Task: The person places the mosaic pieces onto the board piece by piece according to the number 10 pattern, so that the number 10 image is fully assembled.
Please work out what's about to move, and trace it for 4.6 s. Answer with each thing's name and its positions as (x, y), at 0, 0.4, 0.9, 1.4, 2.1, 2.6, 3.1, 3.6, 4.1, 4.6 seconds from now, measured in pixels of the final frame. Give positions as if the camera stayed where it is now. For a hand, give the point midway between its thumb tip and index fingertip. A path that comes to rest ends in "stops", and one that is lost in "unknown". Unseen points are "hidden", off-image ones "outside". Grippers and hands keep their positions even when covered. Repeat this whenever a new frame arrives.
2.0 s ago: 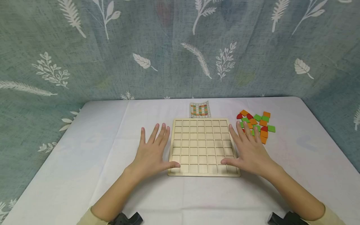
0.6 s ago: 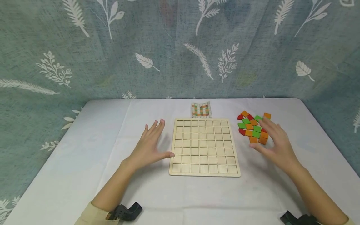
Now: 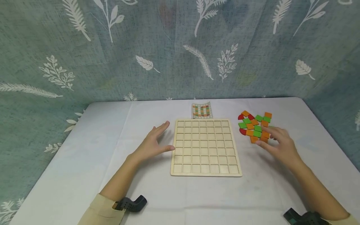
orange square tile: (254, 139) (254, 139) (254, 140) (252, 142) (231, 137) (214, 133) (197, 131) (185, 130) (180, 130) (180, 129)
left hand: (166, 135) (169, 136) (169, 141) stops
right hand: (251, 136) (249, 138) (248, 140) (248, 144) (226, 139) (209, 134) (192, 131) (179, 130) (174, 129) (174, 128)

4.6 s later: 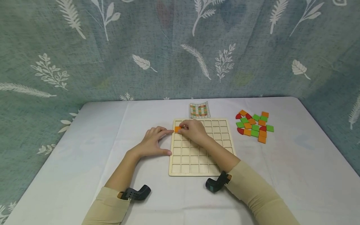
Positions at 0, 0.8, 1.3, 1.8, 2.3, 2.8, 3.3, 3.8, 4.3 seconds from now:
orange square tile: (247, 132) (247, 132) (247, 132) (247, 132) (247, 132) (247, 132) (246, 133) (244, 131) (233, 131)
right hand: (172, 128) (177, 127) (186, 129) (203, 131) (224, 130) (240, 132) (241, 134) (240, 132) (229, 132)

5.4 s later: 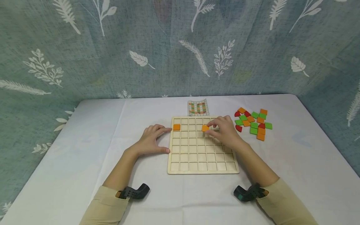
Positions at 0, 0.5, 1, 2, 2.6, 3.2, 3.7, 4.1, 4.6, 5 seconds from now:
orange square tile: (205, 128) (193, 130) (185, 133) stops
red quarter-circle tile: (238, 128) (238, 128) (238, 128) (238, 128) (238, 128) (238, 128) (238, 128) (234, 130) (226, 133) (218, 137)
right hand: (199, 130) (188, 132) (179, 134) (186, 132) (205, 128) (229, 128) (233, 130) (230, 132) (221, 135) (213, 140)

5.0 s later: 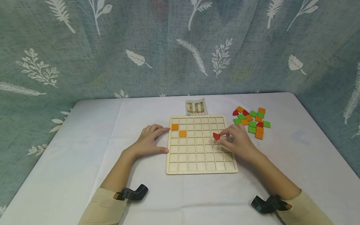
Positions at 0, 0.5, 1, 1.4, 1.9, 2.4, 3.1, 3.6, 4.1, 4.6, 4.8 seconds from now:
red quarter-circle tile: (217, 136) (205, 149) (201, 156) stops
orange square tile: (259, 136) (259, 136) (259, 136) (259, 136) (259, 136) (259, 136) (259, 136) (258, 137) (251, 141) (241, 139) (233, 139)
right hand: (211, 139) (201, 152) (196, 158) (198, 156) (212, 144) (236, 138) (252, 136) (252, 137) (242, 142) (232, 141) (225, 141)

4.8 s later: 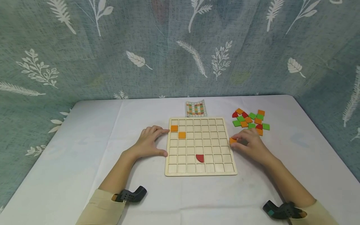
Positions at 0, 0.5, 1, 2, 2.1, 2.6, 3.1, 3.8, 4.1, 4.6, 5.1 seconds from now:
orange square tile: (233, 141) (214, 141) (195, 144) (182, 149) stops
green square tile: (251, 131) (251, 131) (251, 131) (251, 131) (251, 131) (251, 131) (251, 131) (251, 131) (251, 131) (247, 132) (242, 131)
right hand: (225, 143) (207, 143) (187, 145) (173, 151) (173, 151) (180, 143) (200, 134) (233, 130) (242, 130) (244, 133) (236, 132)

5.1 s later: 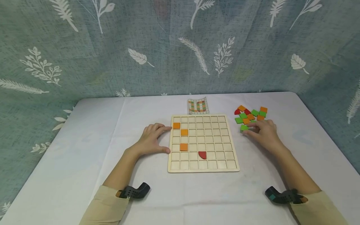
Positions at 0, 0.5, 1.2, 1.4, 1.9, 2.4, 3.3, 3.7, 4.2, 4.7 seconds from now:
green square tile: (244, 128) (230, 125) (205, 124) (199, 125) (186, 125) stops
right hand: (239, 129) (224, 127) (200, 126) (192, 126) (180, 126) (177, 129) (176, 148) (178, 137) (179, 125) (181, 124)

